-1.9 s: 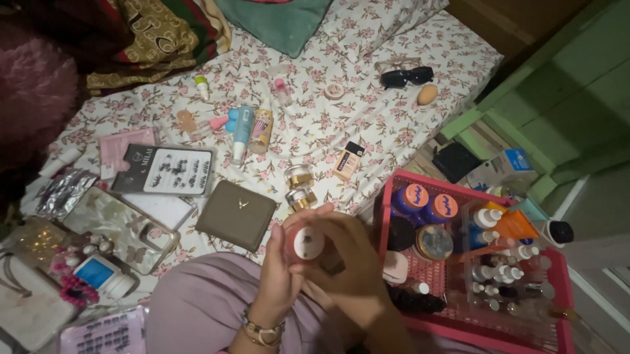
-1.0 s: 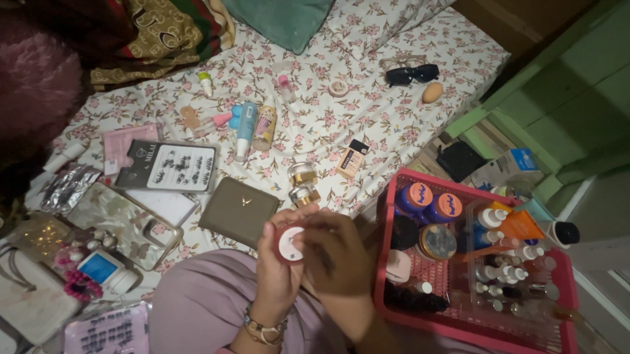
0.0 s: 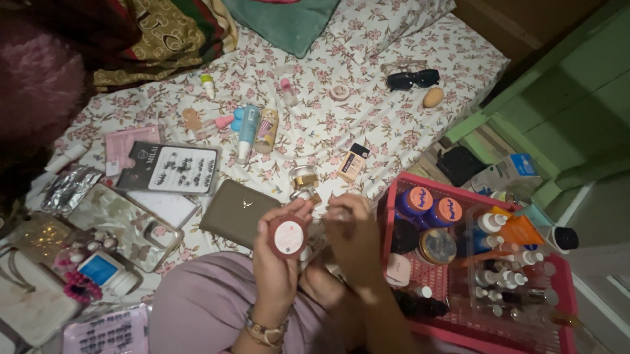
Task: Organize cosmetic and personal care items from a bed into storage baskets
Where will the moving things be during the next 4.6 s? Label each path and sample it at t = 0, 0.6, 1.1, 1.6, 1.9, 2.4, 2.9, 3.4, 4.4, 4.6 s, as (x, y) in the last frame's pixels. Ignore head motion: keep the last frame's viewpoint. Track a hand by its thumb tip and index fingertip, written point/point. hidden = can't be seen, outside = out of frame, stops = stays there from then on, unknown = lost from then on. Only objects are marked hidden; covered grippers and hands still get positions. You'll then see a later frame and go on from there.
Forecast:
round pink blush compact: (288, 237) (294, 250) (281, 241) (303, 243) (309, 243) (310, 230) (318, 232) (318, 234) (318, 234) (321, 229)
left hand: (262, 221)/(289, 213) (264, 245)/(307, 222) (257, 224)/(298, 217) (294, 222)/(312, 220) (291, 217)/(326, 225) (289, 222)/(303, 202) (305, 231)/(318, 205) (300, 236)/(312, 214) (300, 234)/(311, 213) (301, 231)/(311, 209)
right hand: (329, 211)/(330, 203) (301, 276)/(297, 228) (314, 266)/(311, 250) (323, 259)/(309, 241) (327, 270)/(311, 249) (333, 275)/(339, 231) (320, 258)/(323, 224) (317, 260)/(321, 232) (320, 250)/(332, 226) (329, 244)/(338, 232)

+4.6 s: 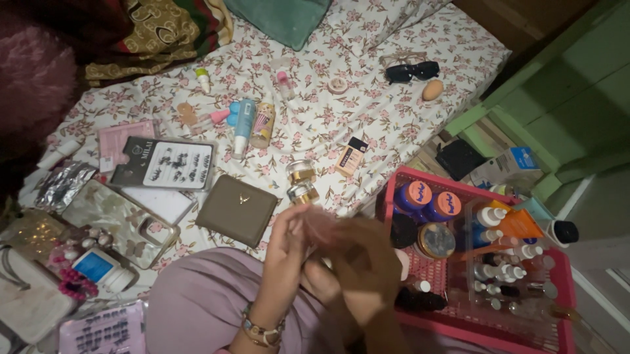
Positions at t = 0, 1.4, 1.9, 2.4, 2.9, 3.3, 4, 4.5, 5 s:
round pink blush compact: (319, 227) (376, 269) (436, 239) (435, 235) stops
small glass jar with gold lid: (300, 172) (300, 172) (300, 172) (300, 172) (300, 172) (313, 187) (402, 266) (384, 271) (396, 268)
small glass jar with gold lid: (302, 194) (302, 194) (302, 194) (302, 194) (302, 194) (303, 213) (356, 269) (357, 280) (369, 281)
left hand: (299, 229)/(309, 206) (377, 266)/(376, 262) (374, 249)/(376, 237) (360, 244)/(366, 237) (283, 215)/(279, 204) (294, 211)/(292, 199) (353, 262)/(345, 242) (390, 286)/(388, 264) (384, 271)/(390, 266)
right hand: (327, 243)/(337, 230) (391, 273)/(390, 262) (461, 245)/(447, 234) (451, 227)/(459, 223) (289, 187)/(314, 148) (301, 193)/(313, 168) (410, 274)/(417, 244) (400, 285)/(405, 258) (413, 273)/(406, 255)

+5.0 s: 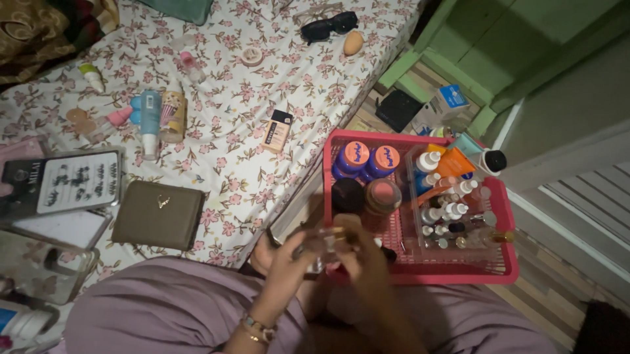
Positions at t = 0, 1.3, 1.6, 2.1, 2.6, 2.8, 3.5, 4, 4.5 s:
small glass jar with gold lid: (335, 239) (389, 220) (382, 227) (377, 222) (378, 221) (378, 222) (326, 249) (323, 251) (327, 259)
small glass jar with gold lid: (313, 258) (383, 225) (379, 231) hidden hidden hidden (366, 227) stops
left hand: (318, 247)/(325, 239) (320, 242)/(323, 221) (320, 240)/(323, 218) (324, 240)/(326, 220) (323, 242)/(327, 224) (323, 242)/(327, 223) (313, 235)/(336, 231) (309, 239)/(321, 221) (325, 283)/(325, 262)
right hand: (338, 244)/(334, 226) (374, 235)/(386, 206) (384, 241)/(376, 218) (384, 231)/(367, 210) (378, 232)/(365, 207) (380, 234)/(366, 206) (326, 260)/(324, 234) (322, 264)/(317, 236) (318, 261)/(320, 259)

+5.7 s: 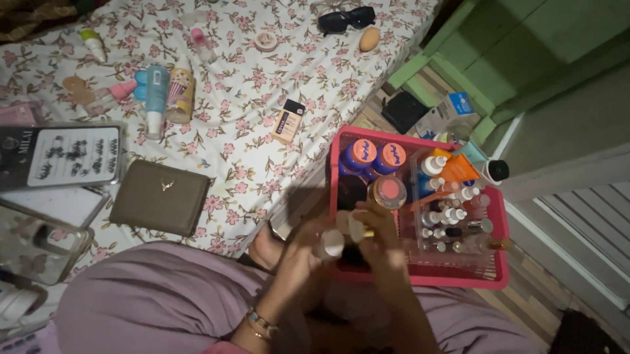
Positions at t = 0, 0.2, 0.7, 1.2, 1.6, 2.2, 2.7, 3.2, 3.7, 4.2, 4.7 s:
small glass jar with gold lid: (331, 243) (325, 236) (314, 241) (312, 238) (310, 233) (312, 234) (312, 231) (310, 231) (387, 213) (381, 220) (380, 220)
left hand: (309, 229)/(328, 221) (311, 237)/(322, 219) (316, 232)/(320, 222) (301, 228)/(320, 221) (290, 220)/(295, 211) (294, 215)/(307, 207) (303, 230)/(309, 214) (306, 233)/(306, 216) (320, 239)/(324, 210) (327, 237)/(342, 212) (328, 236)/(340, 214)
right hand: (361, 238)/(355, 217) (334, 249)/(339, 219) (335, 254)/(327, 236) (330, 264)/(321, 240) (331, 254)/(333, 227) (306, 240)/(302, 220) (304, 230)/(309, 226) (305, 235)/(304, 228) (376, 221)/(375, 197) (377, 232)/(371, 205) (392, 201)/(387, 205)

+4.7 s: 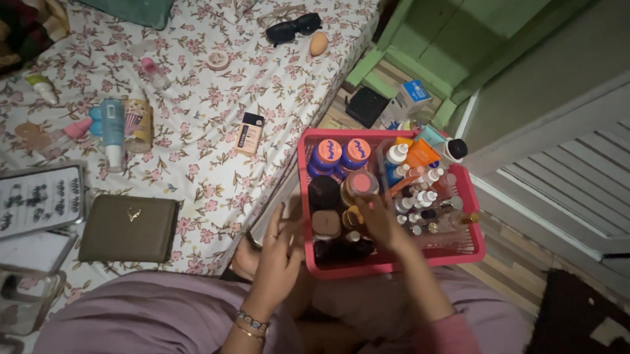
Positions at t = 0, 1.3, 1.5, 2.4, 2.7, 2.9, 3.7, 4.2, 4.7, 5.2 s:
left hand: (298, 242)/(306, 218) outside outside outside outside outside outside outside outside outside
right hand: (359, 197)/(357, 201) outside outside outside outside outside outside outside outside outside

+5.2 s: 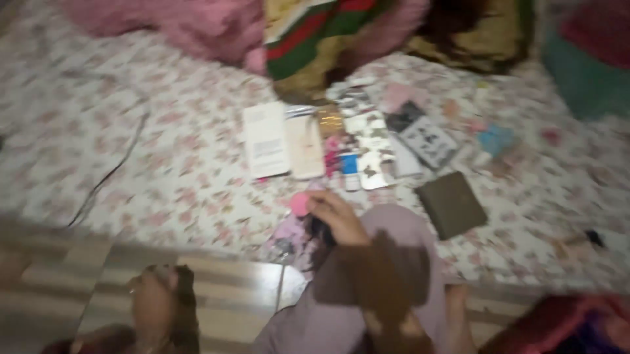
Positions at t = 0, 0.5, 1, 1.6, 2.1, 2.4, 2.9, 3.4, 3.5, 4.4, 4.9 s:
small black jar with blue label: (320, 233) (591, 315) outside outside outside outside outside outside stops
small round dark jar: (315, 224) (547, 299) (581, 348) outside outside outside outside (569, 351) (569, 349) hidden hidden
small jar with pink lid: (300, 204) (549, 270) (595, 327) outside outside outside outside (577, 324) (576, 323) (619, 347) (601, 341)
small pale green translucent case: (167, 274) (429, 226) (462, 220) (491, 216) stops
left hand: (177, 272)/(178, 278) (451, 248)/(453, 207) (522, 238)/(526, 221) outside outside outside outside (585, 328)/(591, 327) (582, 329)/(590, 329) (587, 325)/(590, 323) outside/(587, 348)
right hand: (310, 203)/(306, 196) (531, 287)/(538, 266) (598, 335)/(587, 327) outside/(627, 349) outside outside outside outside/(547, 339) outside/(552, 341) (626, 348)/(622, 338) (591, 341)/(598, 331)

